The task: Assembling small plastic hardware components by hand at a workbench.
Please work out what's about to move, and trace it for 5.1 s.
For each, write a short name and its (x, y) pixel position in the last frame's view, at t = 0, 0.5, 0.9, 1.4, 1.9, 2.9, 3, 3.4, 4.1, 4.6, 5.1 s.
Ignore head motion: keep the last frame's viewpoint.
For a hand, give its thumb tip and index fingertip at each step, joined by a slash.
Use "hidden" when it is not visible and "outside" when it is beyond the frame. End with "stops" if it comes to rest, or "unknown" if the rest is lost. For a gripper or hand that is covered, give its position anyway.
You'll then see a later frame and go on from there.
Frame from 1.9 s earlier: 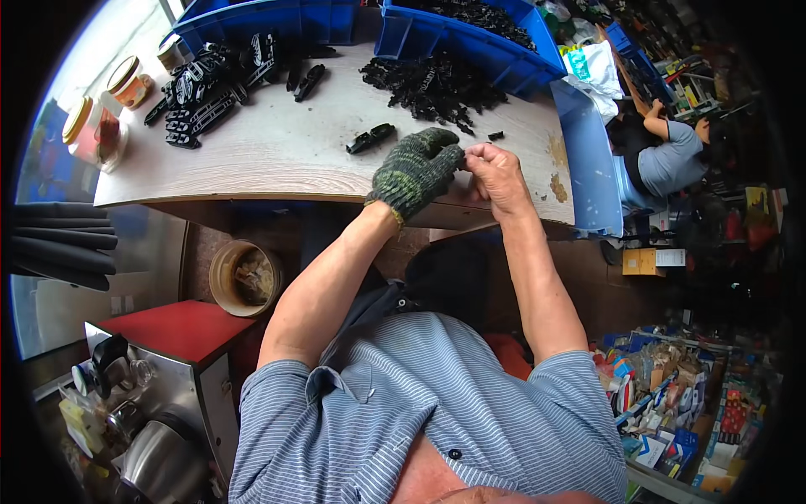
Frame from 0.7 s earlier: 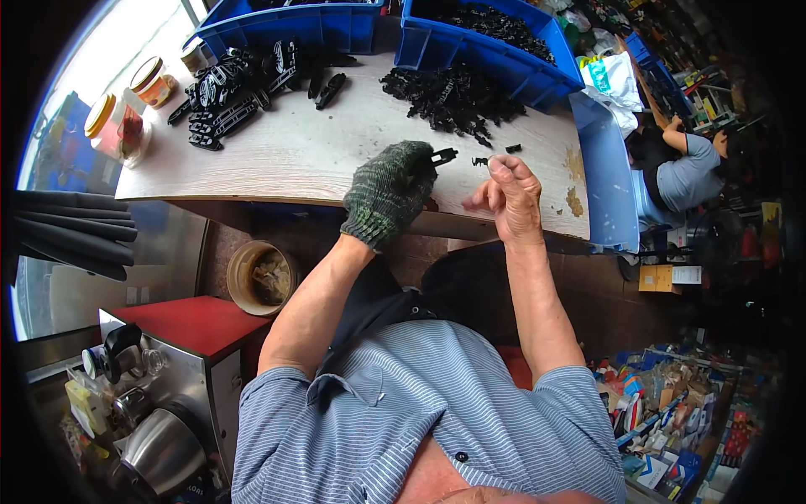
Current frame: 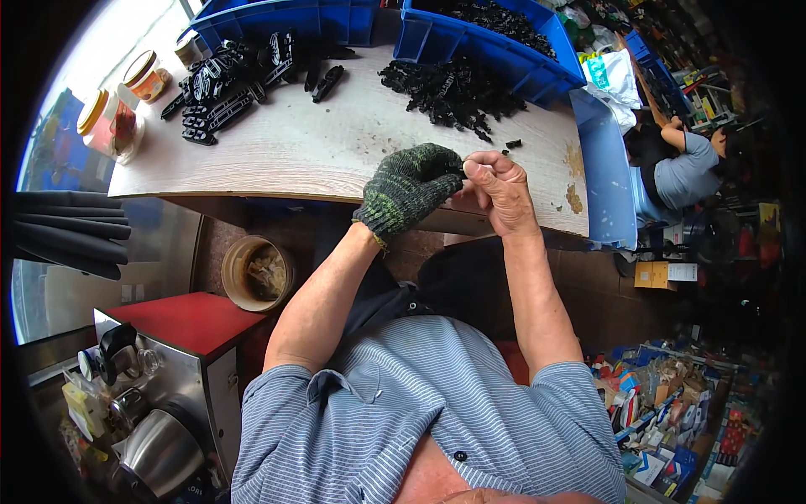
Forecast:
long black plastic housing: (456, 171) (455, 168) (453, 170) (528, 159) hidden hidden hidden hidden hidden hidden hidden
long black plastic housing: (327, 83) (327, 83) (327, 83) (343, 88) (359, 92) (356, 99) (356, 99) (356, 99) (356, 99) (379, 120) (402, 142)
small black plastic clip: (505, 152) (505, 152) (505, 152) (505, 152) (505, 152) (504, 159) (496, 165) (488, 165) (471, 166) (474, 162) (477, 162)
left hand: (456, 180)/(453, 163) (454, 162)/(451, 159) (445, 161)/(446, 158) (352, 93)/(346, 73) (359, 109)/(362, 93) (489, 159)/(482, 146) (490, 148)/(487, 152) (469, 143)/(471, 139) (447, 141)/(442, 123) (386, 128)/(391, 114) (394, 145)/(396, 135)
right hand: (467, 165)/(466, 162) (465, 162)/(463, 160) (459, 163)/(472, 183) (552, 159)/(547, 184) (525, 151)/(526, 158) (505, 153)/(503, 162) (493, 157)/(491, 165) (481, 160)/(485, 161) (482, 164)/(484, 163) (486, 160)/(487, 161) (490, 159)/(489, 161)

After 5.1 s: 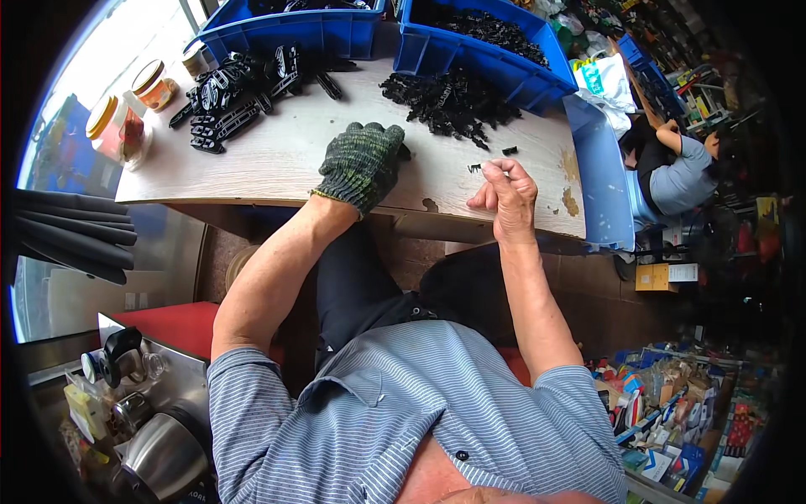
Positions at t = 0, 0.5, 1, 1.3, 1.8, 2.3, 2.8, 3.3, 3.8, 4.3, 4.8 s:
long black plastic housing: (403, 151) (392, 140) (478, 176) (481, 177) (485, 180) (481, 179) (506, 168) (591, 178) hidden hidden hidden
long black plastic housing: (330, 86) (330, 86) (330, 86) (330, 86) (330, 86) (330, 86) (345, 89) (360, 92) (366, 97) (361, 99) (358, 104)
small black plastic clip: (510, 151) (510, 151) (510, 151) (510, 151) (510, 151) (510, 151) (510, 151) (510, 151) (508, 152) (525, 158) (506, 167)
left hand: (396, 154)/(397, 145) (389, 143)/(385, 134) (469, 187)/(470, 172) (483, 189)/(482, 176) (483, 171)/(478, 178) (476, 171)/(471, 173) (368, 98)/(365, 81) (360, 97)/(359, 92) (362, 102)/(353, 102) (351, 102)/(341, 102) (453, 172)/(454, 156)
right hand: (488, 166)/(487, 168) (490, 165)/(488, 168) (499, 172)/(496, 168) (496, 175)/(493, 169) (493, 174)/(492, 171) (486, 171)/(492, 193) (528, 166)/(525, 197) (548, 160)/(547, 169) (509, 144)/(515, 153) (527, 158)/(525, 164) (510, 166)/(509, 174)

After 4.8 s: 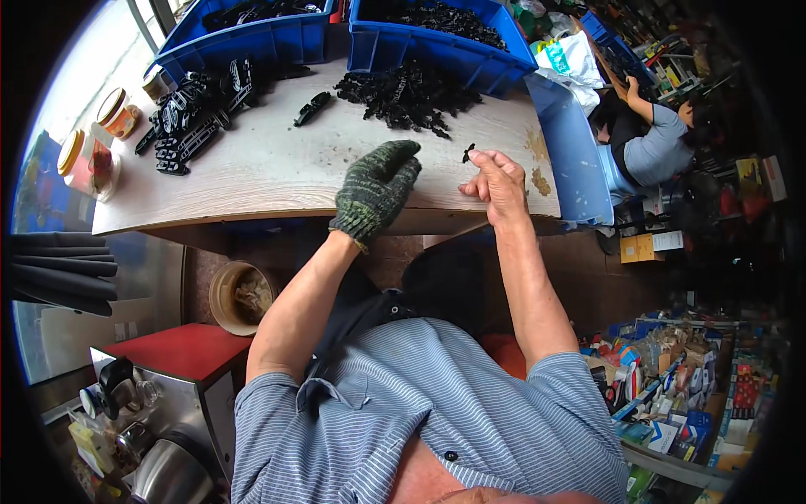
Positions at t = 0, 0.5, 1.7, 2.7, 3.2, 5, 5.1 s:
long black plastic housing: (312, 108) (312, 108) (327, 108) (429, 164) (425, 166) hidden hidden
small black plastic clip: (467, 154) (445, 157) (444, 159) hidden hidden hidden hidden
left hand: (415, 165)/(414, 148) (447, 159)/(450, 141) (321, 116)/(312, 108) (426, 159)/(423, 160) (420, 159)/(416, 162) (285, 118)/(274, 116) (285, 118)/(275, 113)
right hand: (475, 152)/(474, 160) (451, 159)/(449, 166) (458, 164)/(455, 159) (439, 161)/(439, 156) (434, 156)/(445, 177) (447, 133)/(453, 133) (445, 133)/(451, 133)

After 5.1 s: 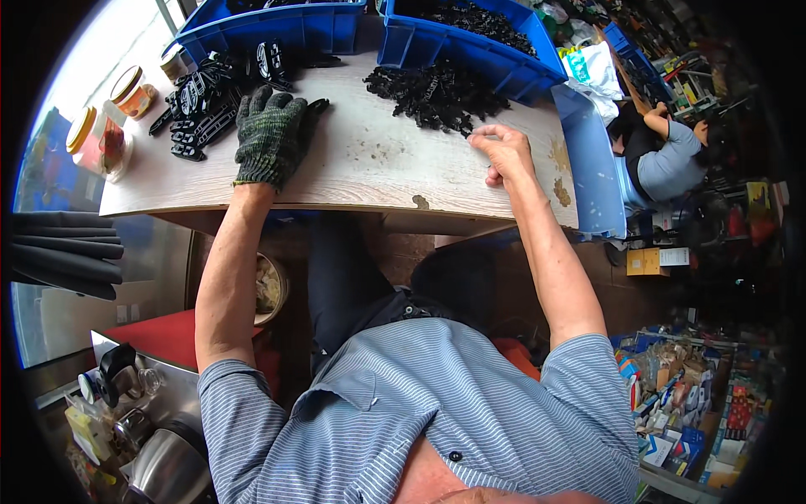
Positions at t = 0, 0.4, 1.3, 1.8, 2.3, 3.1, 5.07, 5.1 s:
long black plastic housing: (315, 110) (306, 116) (306, 116) (354, 116) (439, 163) (439, 160) hidden hidden
small black plastic clip: (466, 134) (468, 138) (453, 154) (459, 147) (445, 155) hidden hidden hidden
left hand: (312, 108)/(301, 102) (402, 154)/(400, 133) (437, 141)/(433, 139) (351, 129)/(344, 114) (436, 174)/(437, 157) (433, 151)/(428, 158) (281, 127)/(295, 108) (282, 125)/(295, 107)
right hand: (472, 137)/(477, 137) (471, 140)/(474, 143) (462, 157)/(461, 156) (473, 152)/(469, 148) (451, 159)/(449, 153) (449, 153)/(447, 152) (498, 133)/(504, 140) (494, 132)/(501, 139)

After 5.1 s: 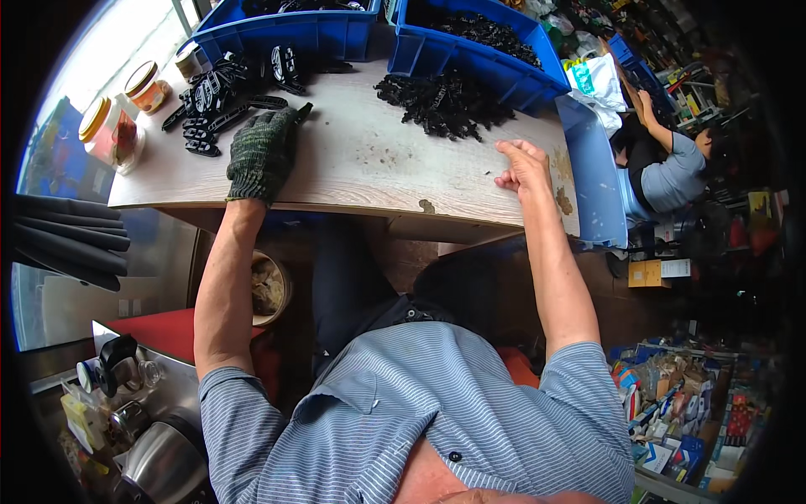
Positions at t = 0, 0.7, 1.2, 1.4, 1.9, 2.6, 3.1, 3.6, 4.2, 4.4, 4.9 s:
long black plastic housing: (301, 113) (323, 115) (311, 124) (311, 124) (311, 124) (429, 159) (438, 170) (440, 166) (448, 171) (495, 148) hidden
small black plastic clip: hidden (491, 143) (470, 163) (472, 161) (460, 164) (453, 156) (445, 164) hidden hidden hidden hidden
left hand: (293, 128)/(307, 110) (327, 132)/(325, 115) (460, 167)/(463, 144) (459, 159)/(460, 147) (442, 158)/(437, 144) (417, 171)/(414, 151) (443, 178)/(442, 163) (434, 161)/(431, 166) (437, 171)/(434, 164) (429, 170)/(426, 153) (433, 181)/(433, 164)
right hand: (498, 141)/(504, 147) (493, 141)/(494, 147) (479, 158)/(476, 171) (481, 155)/(471, 164) (469, 163)/(468, 161) (468, 158)/(463, 155) (456, 164)/(455, 161) (453, 155)/(451, 164) (458, 162)/(466, 184) (516, 147)/(510, 166) (499, 131)/(502, 145)

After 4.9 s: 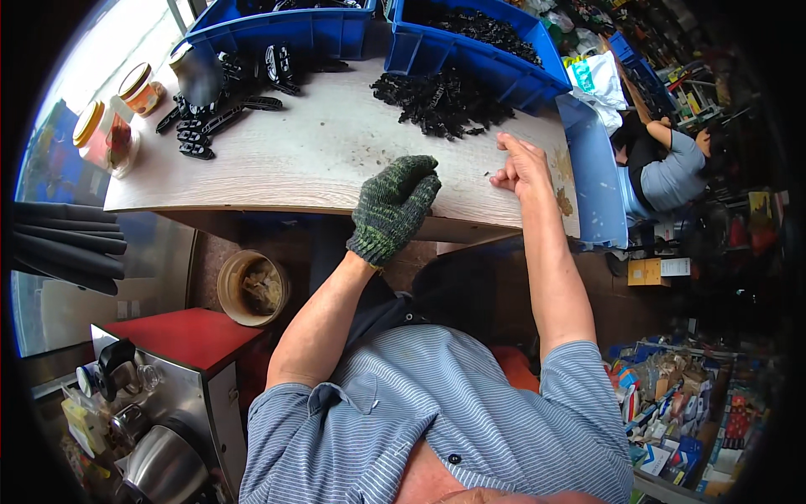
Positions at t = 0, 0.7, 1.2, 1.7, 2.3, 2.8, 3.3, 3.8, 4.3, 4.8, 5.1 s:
long black plastic housing: (262, 102) (262, 102) (262, 102) (262, 102) (309, 111) (347, 121) (381, 140) (449, 169) stops
small black plastic clip: hidden (480, 135) (453, 151) (454, 163) (454, 162) (458, 162) (458, 153) (454, 162) hidden hidden hidden
left hand: (431, 183)/(431, 165) (437, 158)/(435, 150) (447, 150)/(450, 151) (436, 163)/(435, 153) (306, 115)/(309, 101) (348, 126)/(344, 110) (369, 151)/(368, 134) (454, 176)/(451, 165) (446, 160)/(442, 165) (439, 163)/(436, 167) (439, 157)/(434, 154)
right hand: (499, 130)/(502, 144) (480, 132)/(481, 141) (457, 159)/(455, 153) (463, 161)/(461, 159) (468, 156)/(467, 159) (470, 158)/(469, 157) (471, 153)/(467, 154) (466, 163)/(465, 159) (457, 160)/(457, 156) (448, 159)/(458, 181) (462, 160)/(466, 178)

